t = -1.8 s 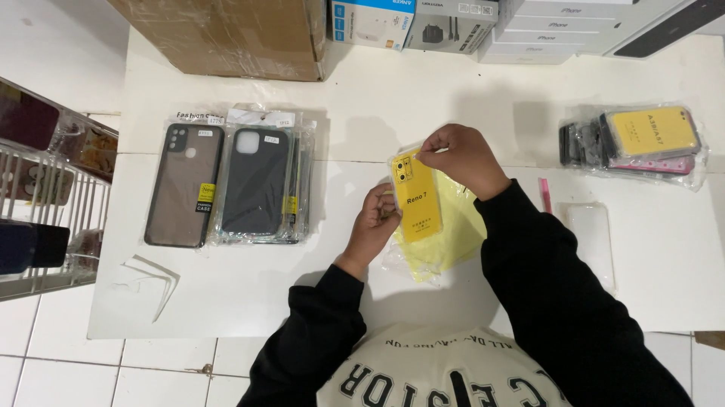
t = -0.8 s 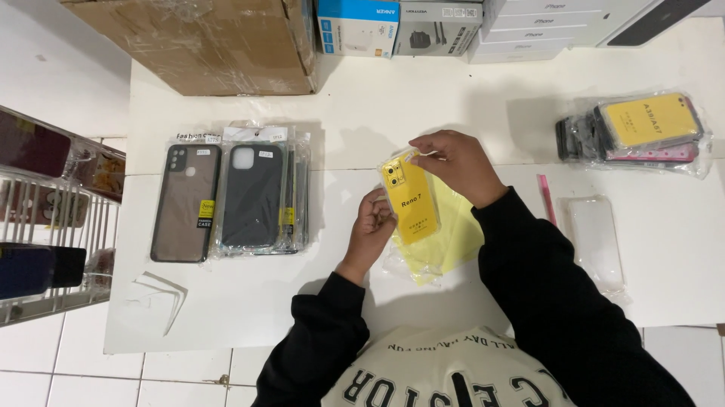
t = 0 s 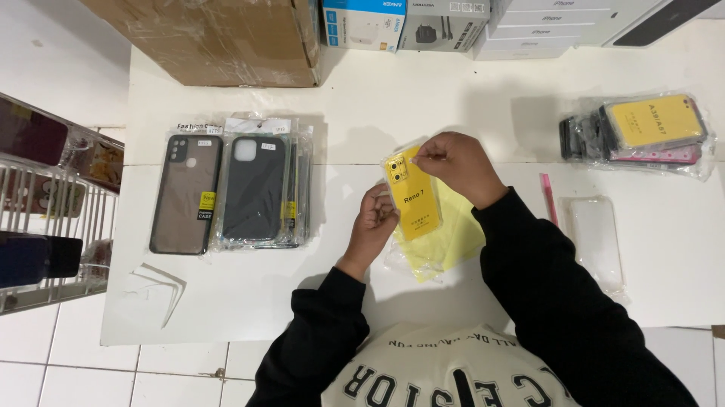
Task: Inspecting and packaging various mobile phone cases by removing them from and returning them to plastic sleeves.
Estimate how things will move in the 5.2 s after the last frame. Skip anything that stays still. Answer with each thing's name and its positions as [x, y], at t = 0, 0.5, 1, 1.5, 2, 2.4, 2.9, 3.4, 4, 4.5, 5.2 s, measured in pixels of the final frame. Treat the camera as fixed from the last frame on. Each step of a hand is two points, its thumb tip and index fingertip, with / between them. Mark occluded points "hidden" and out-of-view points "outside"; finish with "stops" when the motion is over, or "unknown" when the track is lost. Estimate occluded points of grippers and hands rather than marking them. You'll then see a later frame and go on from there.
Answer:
clear phone case with yellow Reno 7 insert: [412, 194] [412, 194] [412, 196] [437, 197] [487, 185] [498, 189] [467, 213] [442, 241] [444, 247] [446, 238] [432, 220]
clear plastic sleeve: [411, 243] [411, 243] [411, 243] [411, 243] [392, 211] [373, 180] [367, 176] [366, 176] [366, 182] [381, 190] [401, 197]
left hand: [396, 215]/[389, 188] [397, 215]/[390, 188] [396, 215]/[389, 188] [427, 222]/[413, 182] [400, 262]/[375, 225] [394, 227]/[390, 225] [386, 198]/[381, 194] [395, 197]/[385, 191] [388, 201]/[377, 183] [416, 219]/[392, 193] [445, 231]/[427, 220]
right hand: [415, 162]/[421, 157] [416, 157]/[420, 154] [424, 155]/[426, 138] [443, 226]/[443, 203] [486, 214]/[490, 196] [495, 218]/[501, 198] [480, 236]/[493, 204] [465, 260]/[469, 232] [467, 259]/[464, 229] [470, 251]/[467, 223] [465, 260]/[475, 211]

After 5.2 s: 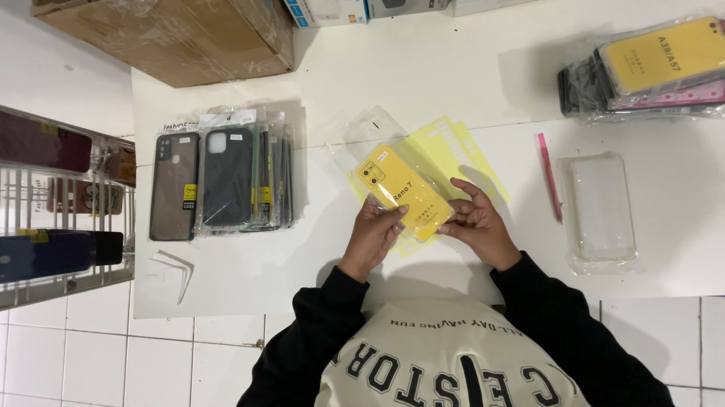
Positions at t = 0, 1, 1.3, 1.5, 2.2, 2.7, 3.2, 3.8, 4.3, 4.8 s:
clear phone case with yellow Reno 7 insert: [402, 193] [405, 171] [419, 165] [419, 166] [418, 160] [420, 188] [419, 198] [414, 193] [421, 195] [411, 199]
clear plastic sleeve: [385, 173] [401, 161] [419, 165] [419, 166] [418, 164] [418, 188] [416, 198] [414, 193] [421, 195] [411, 199]
left hand: [409, 204]/[394, 194] [408, 211]/[385, 188] [392, 224]/[380, 201] [401, 225]/[399, 211] [405, 229]/[389, 205] [392, 196]/[400, 179] [392, 202]/[400, 193] [374, 210]/[395, 202] [388, 216]/[410, 205] [424, 218]/[389, 164]
right hand: [443, 232]/[453, 181] [443, 217]/[445, 184] [435, 219]/[439, 186] [431, 220]/[436, 188] [438, 207]/[441, 188] [441, 234]/[441, 168] [437, 206]/[428, 172] [454, 196]/[446, 188] [448, 185]/[449, 190] [447, 190]/[451, 193]

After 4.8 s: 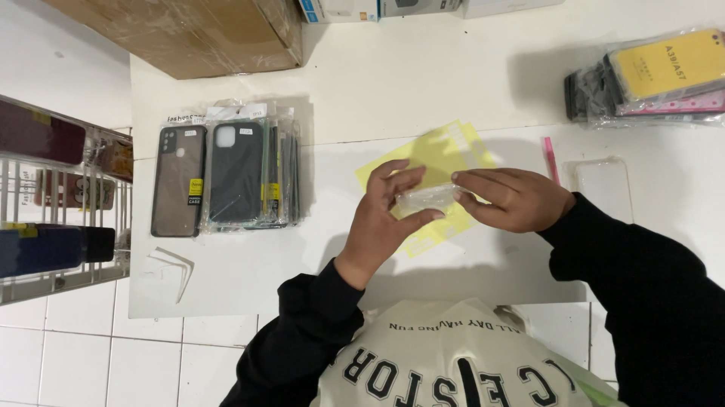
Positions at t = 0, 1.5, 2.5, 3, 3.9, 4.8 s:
clear phone case with yellow Reno 7 insert: [428, 199] [425, 183] [446, 186] [456, 198] [446, 219] [436, 206]
clear plastic sleeve: [428, 199] [424, 171] [449, 175] [459, 187] [447, 211] [436, 197]
left hand: [443, 218]/[406, 163] [417, 221]/[416, 207] [415, 229]/[396, 191] [424, 239]/[418, 222] [415, 183]/[417, 171] [400, 194]/[389, 174]
right hand: [463, 191]/[468, 194] [474, 204]/[461, 176] [448, 224]/[447, 203] [490, 164]/[484, 142] [477, 169]/[473, 166] [450, 210]/[446, 202]

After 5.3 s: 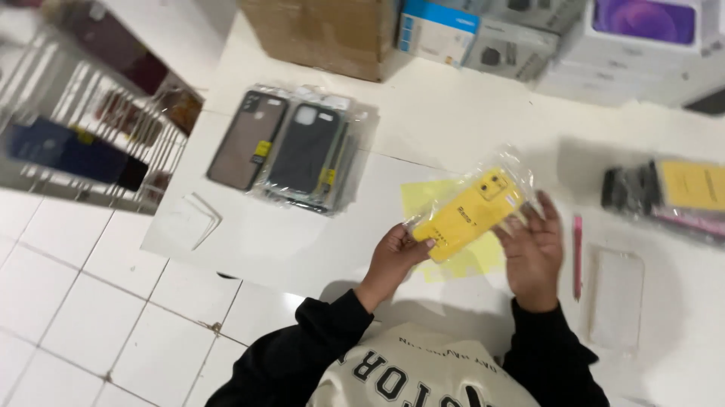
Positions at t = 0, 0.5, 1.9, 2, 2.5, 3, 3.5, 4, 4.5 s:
clear phone case with yellow Reno 7 insert: [468, 214] [351, 165] [301, 140] stops
clear plastic sleeve: [472, 209] [355, 160] [303, 135] stops
left hand: [425, 248]/[419, 237] [309, 236]/[300, 208] [444, 263]/[456, 219] [446, 261]/[455, 220] [445, 267]/[456, 224] [451, 260]/[460, 223] [453, 253]/[459, 218] stops
right hand: [510, 221]/[538, 193] [389, 138]/[400, 96] [542, 260]/[567, 247] [543, 263]/[564, 251] [541, 265]/[550, 250] [542, 265]/[551, 247] [538, 261]/[547, 241] [543, 269]/[549, 256] [611, 310]/[646, 303]

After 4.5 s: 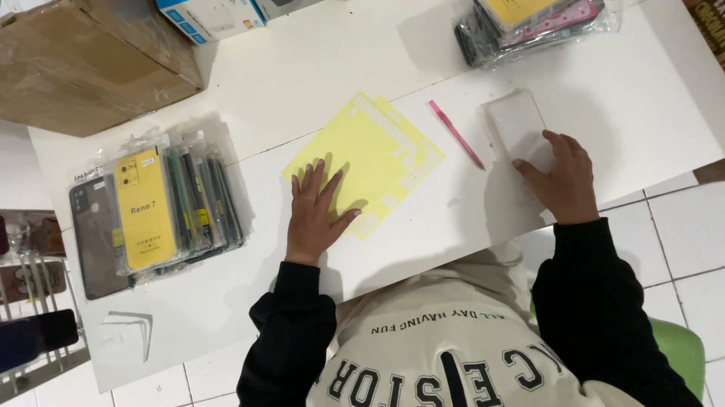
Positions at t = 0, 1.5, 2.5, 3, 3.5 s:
sleeved clear phone case with white-backed yellow insert: [522, 137] [465, 176] [500, 134] [517, 131] [509, 135]
left hand: [358, 210]/[340, 172] [435, 169]/[410, 140] [449, 140]/[440, 123] [440, 147]/[444, 137] [455, 157]/[438, 133]
right hand: [519, 162]/[547, 134] [493, 154]/[450, 169] [554, 144]/[530, 140] [552, 143]/[555, 135] [539, 149]/[543, 142]

